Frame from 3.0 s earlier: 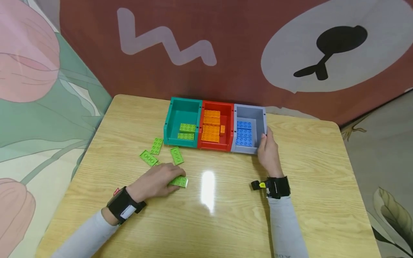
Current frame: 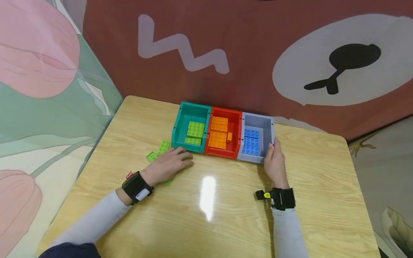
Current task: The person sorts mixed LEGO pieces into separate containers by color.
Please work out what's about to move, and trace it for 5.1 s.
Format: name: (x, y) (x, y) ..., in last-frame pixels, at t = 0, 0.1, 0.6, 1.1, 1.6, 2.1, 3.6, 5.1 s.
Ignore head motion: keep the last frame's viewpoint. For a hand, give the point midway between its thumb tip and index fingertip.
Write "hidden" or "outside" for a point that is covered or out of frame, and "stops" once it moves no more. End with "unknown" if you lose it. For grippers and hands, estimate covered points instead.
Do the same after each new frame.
lime green LEGO brick: hidden hidden (187, 157) (191, 141) (194, 139) (194, 140) (194, 140) hidden
lime green LEGO brick: (168, 181) (168, 181) (168, 181) (168, 181) (168, 181) (168, 181) (187, 152) (192, 139)
left hand: (190, 165) (190, 165) (190, 160) (191, 143) (194, 141) (189, 141) (192, 153) (174, 151)

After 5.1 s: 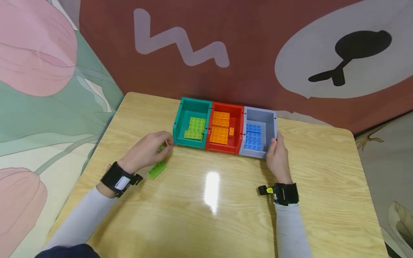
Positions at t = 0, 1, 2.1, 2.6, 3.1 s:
lime green LEGO brick: (157, 170) (159, 169) (194, 110) (202, 114) (201, 117)
left hand: (174, 148) (160, 173) (196, 114) (201, 115) (201, 115)

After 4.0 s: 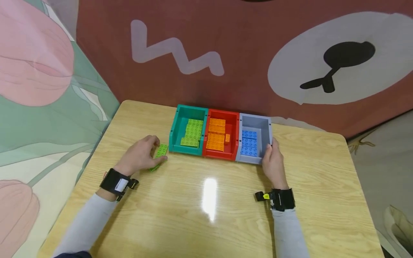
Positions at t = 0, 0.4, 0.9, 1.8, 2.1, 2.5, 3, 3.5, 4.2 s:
lime green LEGO brick: (161, 151) (161, 148) (158, 129) (195, 129) stops
lime green LEGO brick: (154, 167) (154, 167) (154, 167) (154, 167) (154, 167) (154, 167) (153, 169) (162, 165) (161, 170)
left hand: (164, 152) (162, 149) (160, 130) (195, 129) (196, 134) (176, 139) (154, 166) (165, 168) (164, 171)

